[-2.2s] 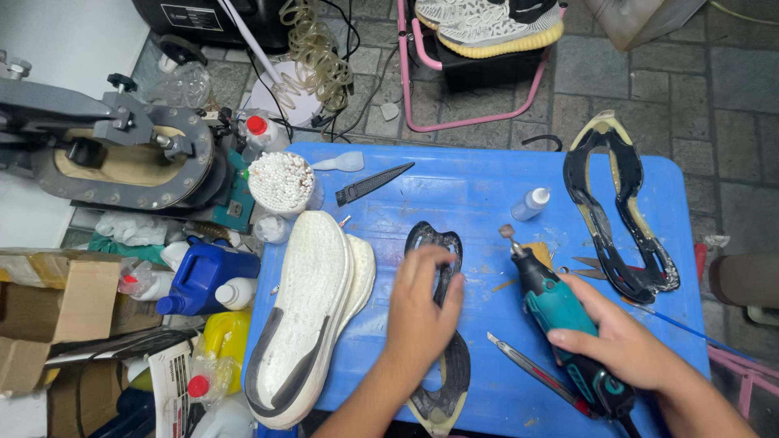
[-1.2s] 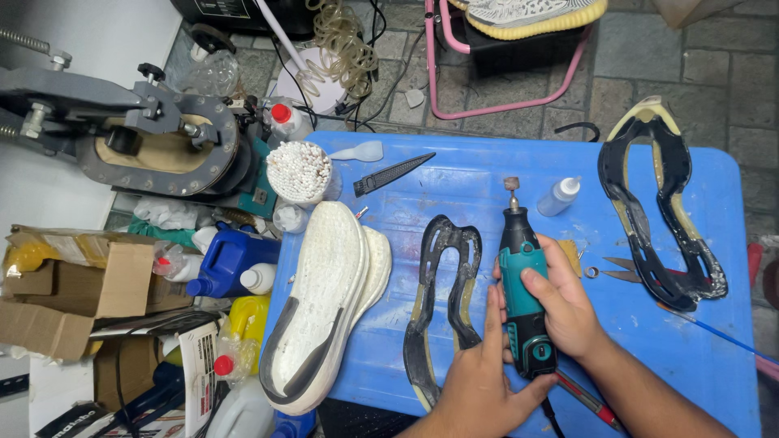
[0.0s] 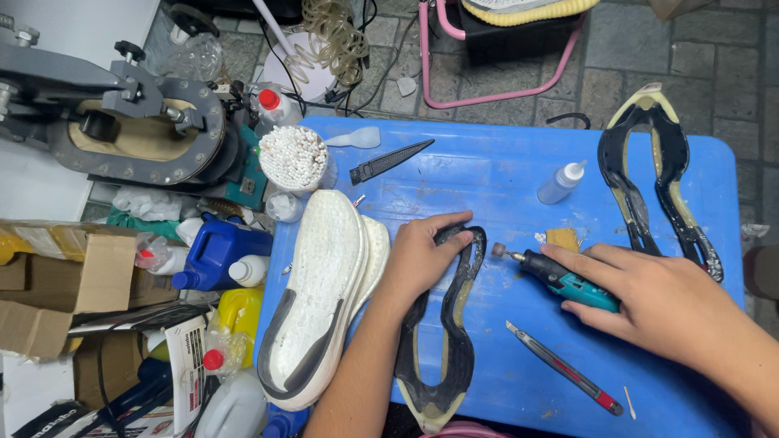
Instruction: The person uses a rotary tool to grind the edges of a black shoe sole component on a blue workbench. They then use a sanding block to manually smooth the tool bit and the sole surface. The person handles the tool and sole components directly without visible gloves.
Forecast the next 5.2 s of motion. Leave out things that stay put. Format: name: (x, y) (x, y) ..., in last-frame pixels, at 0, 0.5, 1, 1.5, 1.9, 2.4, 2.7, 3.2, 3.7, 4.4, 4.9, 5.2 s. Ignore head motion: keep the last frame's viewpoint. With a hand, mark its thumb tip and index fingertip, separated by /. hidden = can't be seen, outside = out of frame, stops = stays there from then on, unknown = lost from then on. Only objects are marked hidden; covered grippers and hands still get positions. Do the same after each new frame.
teal and black rotary tool: (587, 291) (566, 286) (565, 289) (563, 294) (561, 295) (560, 293) (557, 298) (559, 293) (559, 294) (560, 298) (557, 306) (559, 295)
right hand: (570, 313)/(540, 245) (556, 306)/(525, 245) (552, 309)/(520, 248) (545, 313)/(511, 250) (539, 313)/(512, 251) (537, 313)/(513, 251) (537, 317)/(505, 254) (541, 314)/(516, 253) (542, 315)/(516, 254) (537, 318)/(515, 255) (541, 324)/(512, 262) (532, 312)/(517, 251)

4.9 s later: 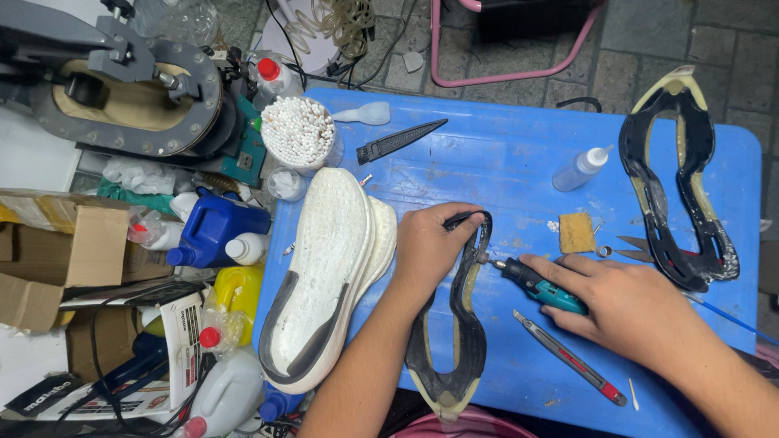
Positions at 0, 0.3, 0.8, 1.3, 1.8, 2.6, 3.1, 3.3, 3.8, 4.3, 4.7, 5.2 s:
teal and black rotary tool: (567, 297) (571, 286) (567, 287) (568, 288) (565, 296) (577, 275) stops
right hand: (549, 314)/(522, 251) (542, 302)/(528, 239) (543, 305)/(524, 241) (542, 306)/(524, 242) (545, 313)/(520, 249) (563, 295)/(536, 229) (558, 289)/(532, 225) stops

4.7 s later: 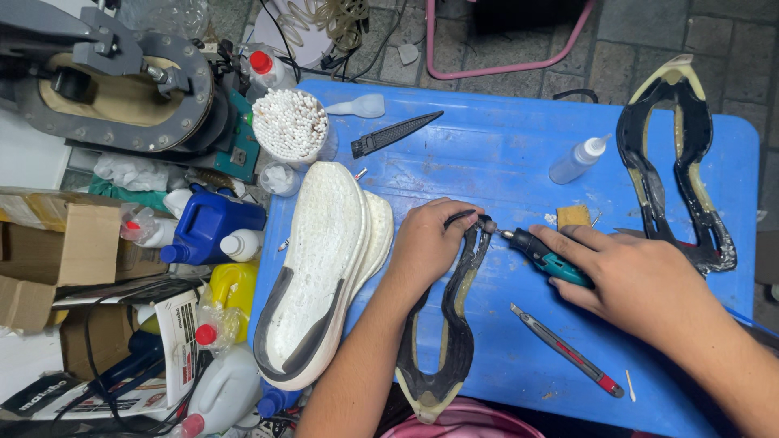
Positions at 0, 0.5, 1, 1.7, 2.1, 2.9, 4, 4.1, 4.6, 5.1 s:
right hand: (556, 291)/(533, 224) (555, 289)/(529, 223) (544, 287)/(527, 221) stops

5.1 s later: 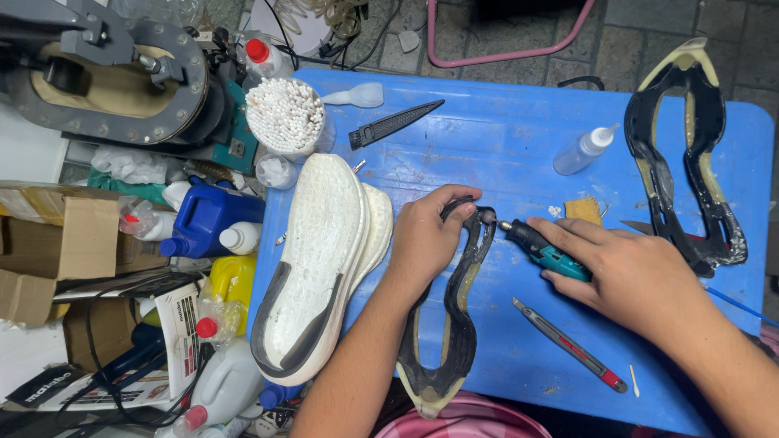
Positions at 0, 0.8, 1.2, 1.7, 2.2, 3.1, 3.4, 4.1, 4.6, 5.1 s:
teal and black rotary tool: (571, 264) (569, 261) (574, 268) (596, 267) (568, 278) (538, 309) (533, 309) (526, 314) (531, 323) (536, 323)
black hollow shoe outsole: (444, 307) (442, 306) (442, 304) (445, 292) (445, 292) (452, 289) (440, 233) (428, 234) stops
tan sanding block: (582, 212) (582, 212) (582, 212) (582, 212) (582, 212) (582, 212) (582, 212) (582, 212) (571, 207) (556, 228)
red and grey utility knife: (568, 344) (568, 344) (568, 344) (568, 344) (568, 344) hidden hidden (661, 369) hidden hidden
left hand: (474, 205)/(476, 192) (471, 206)/(473, 193) (468, 201)/(469, 184) (570, 317)/(558, 300) (621, 393)/(572, 364) (492, 370)/(446, 271) (481, 301)/(451, 232) (538, 282)/(512, 245) (543, 282)/(484, 219) (564, 299)/(492, 217)
right hand: (543, 281)/(529, 216) (543, 280)/(527, 214) (542, 291)/(534, 221) (567, 248)/(565, 201) (543, 235)/(527, 222) (540, 311)/(532, 248) (536, 315)/(535, 255) (563, 349)/(568, 312) (576, 252)/(568, 211) (554, 246)/(560, 203)

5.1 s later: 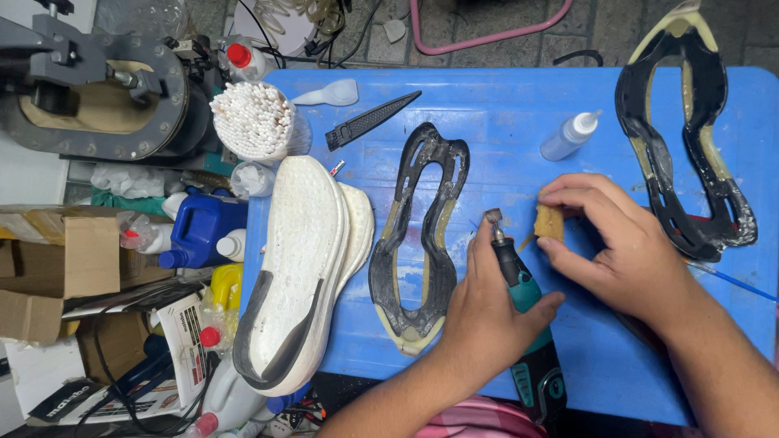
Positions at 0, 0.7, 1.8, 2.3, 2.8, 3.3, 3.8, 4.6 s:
teal and black rotary tool: (529, 328) (523, 322) stops
tan sanding block: (549, 224) (561, 264) (509, 206) (504, 196) (506, 200) (501, 211) (496, 204) (505, 211)
left hand: (560, 301)/(479, 216) (526, 268)/(477, 209) (528, 268)/(478, 211) (518, 269)/(478, 213) stops
right hand: (544, 246)/(547, 200) (561, 287)/(568, 249) (513, 223)/(505, 213) (511, 215)/(507, 203) (514, 218)/(509, 208) (509, 231)/(507, 220) (504, 224)/(503, 214) (516, 229)/(512, 216)

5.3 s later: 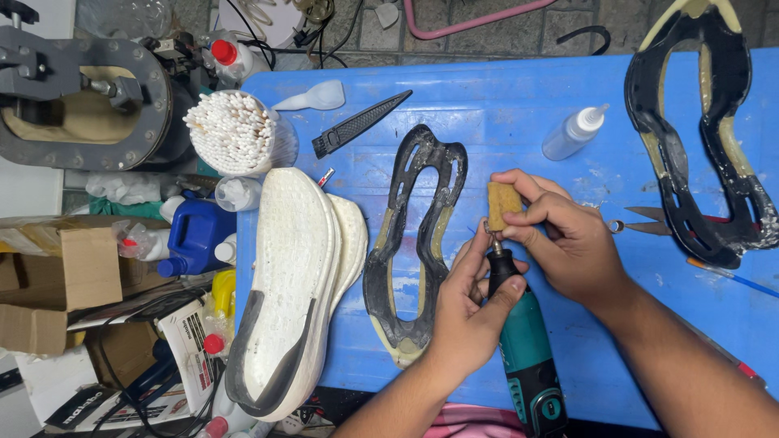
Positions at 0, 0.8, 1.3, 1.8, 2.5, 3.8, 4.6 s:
tan sanding block: (504, 204) (514, 196) (505, 202) (503, 206) (506, 225) (509, 232) (499, 208)
left hand: (518, 283)/(487, 221) (518, 285)/(489, 222) (513, 284)/(491, 222) (514, 283)/(493, 224) (509, 283)/(490, 219) (502, 281)/(496, 222) (512, 277)/(504, 233)
right hand: (511, 231)/(510, 224) (519, 221)/(524, 218) (513, 228)/(516, 222) (511, 234)/(515, 228) (518, 247)/(524, 241) (526, 256)/(506, 229) (509, 231)/(495, 199)

